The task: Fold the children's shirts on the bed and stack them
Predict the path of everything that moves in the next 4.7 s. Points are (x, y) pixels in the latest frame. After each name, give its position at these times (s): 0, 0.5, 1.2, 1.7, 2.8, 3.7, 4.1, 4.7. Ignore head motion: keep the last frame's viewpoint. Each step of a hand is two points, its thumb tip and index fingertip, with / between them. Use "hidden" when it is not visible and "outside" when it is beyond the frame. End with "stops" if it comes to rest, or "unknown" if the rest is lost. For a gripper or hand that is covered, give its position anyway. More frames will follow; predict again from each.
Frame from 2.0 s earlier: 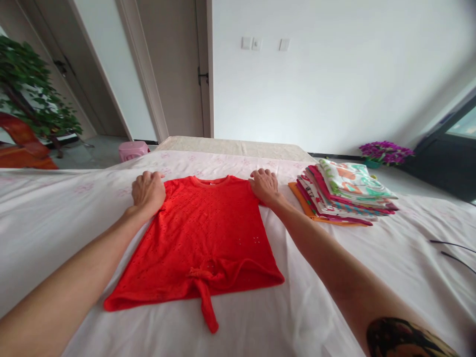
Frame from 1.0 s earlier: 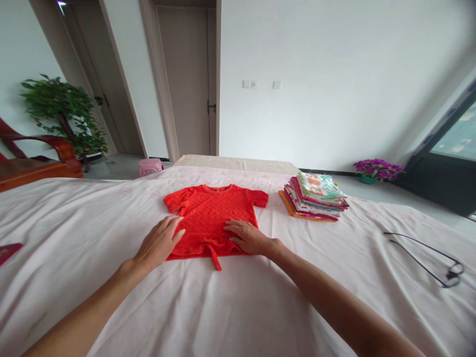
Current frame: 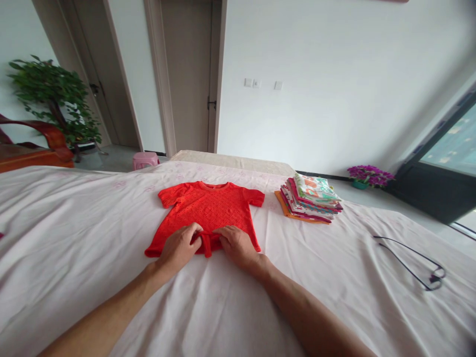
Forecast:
left hand: (199, 237)/(201, 234) (199, 235)/(204, 223) (204, 227)/(203, 232) (202, 221)/(195, 232) (209, 233)/(204, 229) (216, 246)/(217, 242) (200, 235)/(201, 239) (192, 242)/(190, 239)
right hand: (223, 238)/(212, 235) (216, 241)/(210, 229) (214, 234)/(214, 231) (218, 226)/(218, 231) (225, 216)/(233, 225) (221, 218)/(224, 219) (210, 232)/(210, 227) (216, 239)/(212, 232)

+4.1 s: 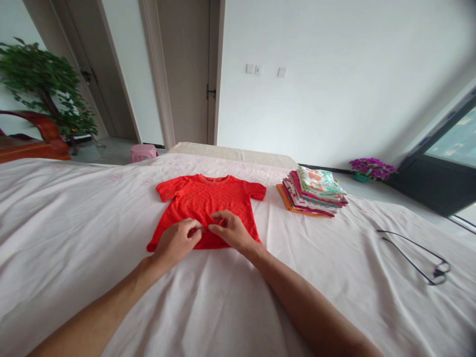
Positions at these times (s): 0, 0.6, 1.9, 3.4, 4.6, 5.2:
red children's T-shirt: (207, 206) (207, 207) (213, 213) (213, 213) (208, 218) (212, 218)
left hand: (200, 230)/(201, 234) (192, 237)/(190, 233) (167, 223)/(166, 219) (213, 191)/(209, 183) (164, 185)/(157, 182) (201, 191)/(199, 183)
right hand: (210, 227)/(210, 222) (217, 234)/(213, 227) (255, 218)/(253, 216) (252, 193)/(254, 188) stops

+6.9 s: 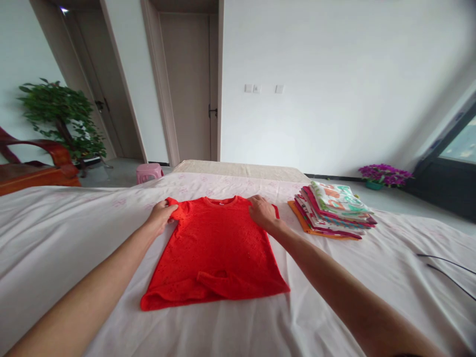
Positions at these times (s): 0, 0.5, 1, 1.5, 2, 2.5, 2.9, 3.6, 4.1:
red children's T-shirt: (218, 243) (212, 247) (219, 248) (236, 246) stops
left hand: (180, 203)/(178, 205) (189, 240)/(184, 228) (173, 253)/(177, 248) (228, 265)/(230, 248) (225, 265)/(231, 255) (234, 260)/(235, 251) (233, 270)/(237, 253) (236, 270)/(234, 246) (244, 292)/(242, 259)

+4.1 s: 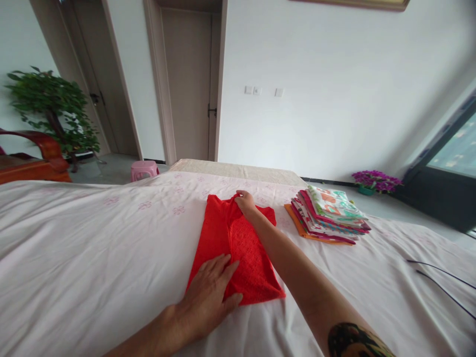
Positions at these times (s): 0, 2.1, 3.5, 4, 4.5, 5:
left hand: (240, 297)/(239, 263) (219, 302)/(235, 286) (192, 260)/(196, 266) (229, 266)/(235, 270) (259, 279)/(268, 285) (272, 307)/(274, 284)
right hand: (236, 201)/(237, 194) (242, 214)/(245, 214) (212, 191)/(214, 184) (243, 190)/(241, 184) (264, 201)/(264, 193) (269, 208)/(271, 207)

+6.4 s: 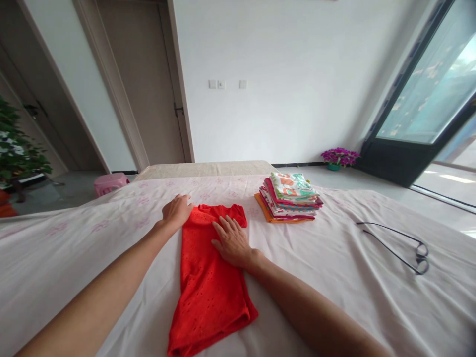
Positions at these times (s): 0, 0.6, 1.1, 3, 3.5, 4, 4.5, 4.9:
red children's T-shirt: (208, 266) (210, 261) (210, 261) (208, 265) (209, 267) (204, 275) (206, 278) (209, 281)
right hand: (213, 240)/(214, 222) (228, 219)/(225, 220) (238, 208)/(240, 208) (209, 233)/(208, 235) (214, 241)/(209, 224) (228, 269)/(220, 261) (240, 312)/(233, 318) (261, 323)/(239, 313)

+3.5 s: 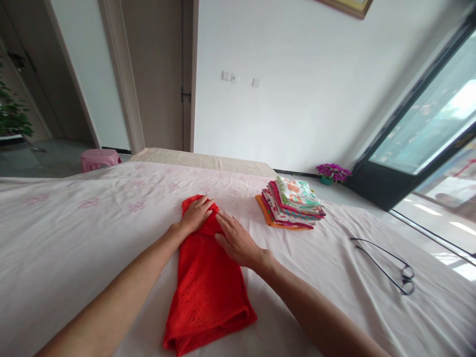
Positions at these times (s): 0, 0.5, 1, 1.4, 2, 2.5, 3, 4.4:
red children's T-shirt: (208, 264) (207, 273) (209, 276) (212, 281) (209, 284) (206, 259) (206, 260) (185, 263)
left hand: (210, 210)/(215, 201) (198, 226)/(201, 221) (176, 345)/(192, 312) outside/(200, 336) (160, 356)/(188, 353) (173, 271)/(180, 260) (179, 316)/(200, 291) (157, 248)/(159, 240)
right hand: (217, 238)/(213, 219) (233, 270)/(224, 260) (242, 316)/(234, 321) (265, 330)/(244, 318) (256, 325)/(240, 321) (241, 266)/(232, 249) (240, 296)/(225, 285) (207, 245)/(211, 221)

